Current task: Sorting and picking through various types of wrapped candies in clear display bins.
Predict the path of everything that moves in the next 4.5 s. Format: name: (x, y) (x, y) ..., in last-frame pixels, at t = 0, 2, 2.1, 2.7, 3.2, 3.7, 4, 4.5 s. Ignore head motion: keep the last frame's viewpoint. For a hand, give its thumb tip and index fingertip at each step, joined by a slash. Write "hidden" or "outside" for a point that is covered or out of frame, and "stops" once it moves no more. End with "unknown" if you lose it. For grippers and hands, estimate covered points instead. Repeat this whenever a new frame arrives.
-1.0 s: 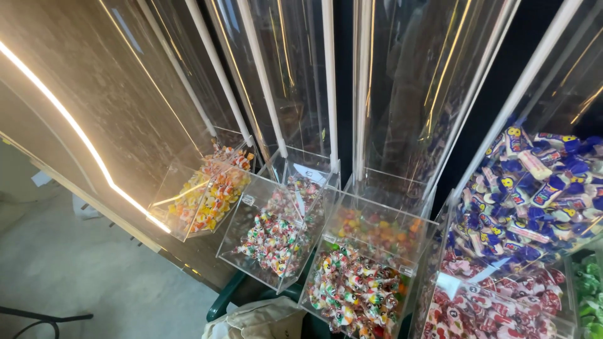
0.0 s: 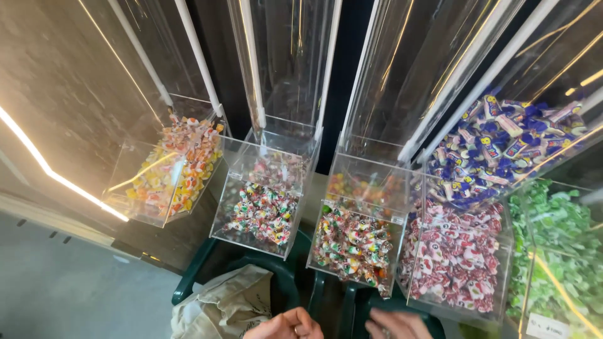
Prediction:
green wrapped candy: hidden hidden hidden hidden (357, 253) (364, 247) (354, 245) (370, 259)
right hand: (370, 318)/(379, 308) (316, 307)/(307, 290) (332, 316)/(329, 293) (369, 299)/(371, 286) (357, 263)/(363, 238) (361, 253)/(369, 242) (355, 250)/(359, 234) (371, 263)/(373, 251)

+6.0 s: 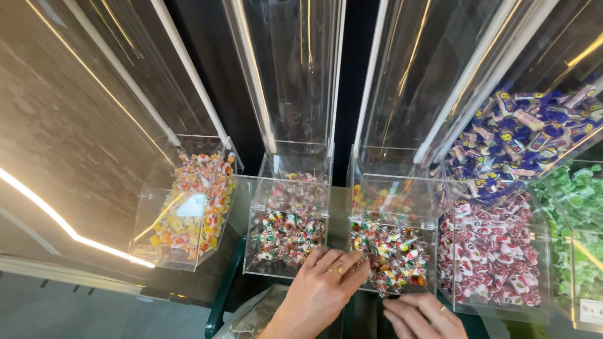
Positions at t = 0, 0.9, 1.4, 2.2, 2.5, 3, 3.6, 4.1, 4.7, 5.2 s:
left hand: (350, 285)/(361, 265) (255, 265)/(259, 247) (303, 290)/(296, 270) (293, 249)/(289, 241) (310, 238)/(301, 209) (330, 295)/(333, 267) (304, 256)/(300, 234) (312, 246)/(302, 215) (312, 274)/(302, 235) (300, 285)/(297, 274)
right hand: (386, 315)/(385, 305) (390, 282)/(396, 263) (324, 288)/(321, 268) (367, 285)/(371, 280) (385, 260)/(385, 243) (380, 277)/(388, 265) (396, 265)/(385, 236) (379, 262)/(370, 237) (383, 257)/(385, 250) (287, 280)/(287, 264)

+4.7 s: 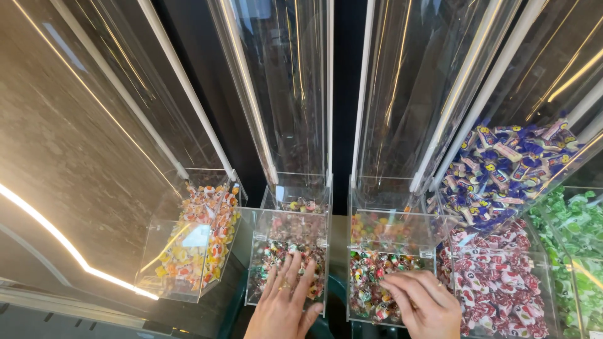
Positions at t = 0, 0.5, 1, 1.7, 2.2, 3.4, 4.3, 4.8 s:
left hand: (319, 302)/(309, 262) (306, 313)/(304, 301) (309, 323)/(307, 305) (368, 295)/(369, 277) (375, 292)/(373, 282) (318, 300)/(306, 276) (300, 321)/(295, 304) (331, 307)/(334, 290)
right hand: (388, 284)/(390, 276) (294, 307)/(294, 290) (315, 256)/(315, 224) (397, 307)/(388, 287) (396, 301)/(398, 285) (401, 290)/(399, 280) (309, 267)/(309, 241) outside

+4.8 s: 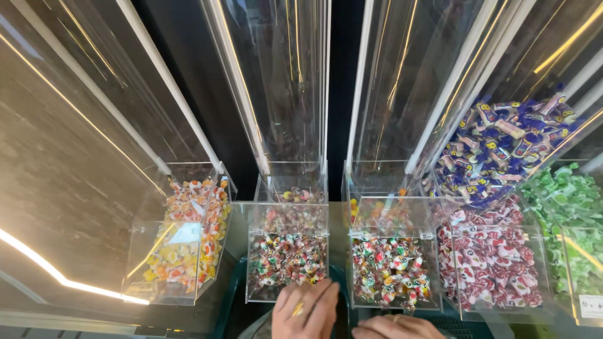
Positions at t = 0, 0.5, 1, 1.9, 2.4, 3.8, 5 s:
left hand: (332, 299)/(334, 283) (381, 270)/(378, 261) (309, 283)/(306, 280) (295, 268)/(294, 248) (297, 288)/(292, 260) (300, 279)/(287, 246) (273, 314)/(271, 301)
right hand: outside/(359, 330) (414, 322)/(411, 309) (404, 277)/(387, 245) (416, 274)/(397, 246) (367, 293)/(350, 282) (353, 288)/(358, 278) outside/(350, 333)

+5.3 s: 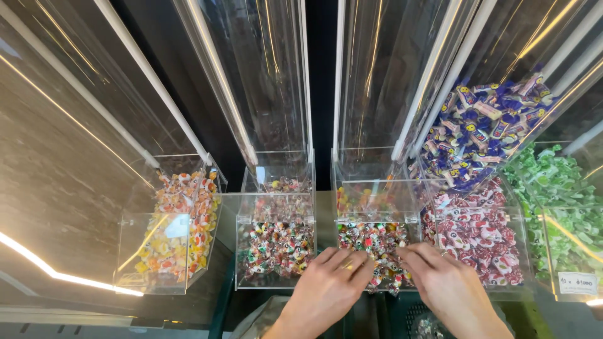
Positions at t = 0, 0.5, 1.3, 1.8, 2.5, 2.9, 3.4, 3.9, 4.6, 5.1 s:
left hand: (356, 277)/(363, 258) (375, 261)/(373, 256) (275, 269)/(281, 242) (268, 292)/(265, 280) (306, 284)/(311, 267) (364, 265)/(362, 260) (306, 259)/(298, 259) (278, 266)/(280, 254) (296, 243)/(293, 209) (290, 298)/(289, 280)
right hand: (409, 270)/(399, 249) (404, 270)/(403, 256) (346, 286)/(334, 271) (290, 249)/(279, 219) outside/(322, 325) (395, 319)/(383, 302) (390, 286)/(378, 265) (396, 279)/(366, 257) (380, 265)/(381, 253) (358, 263)/(350, 253)

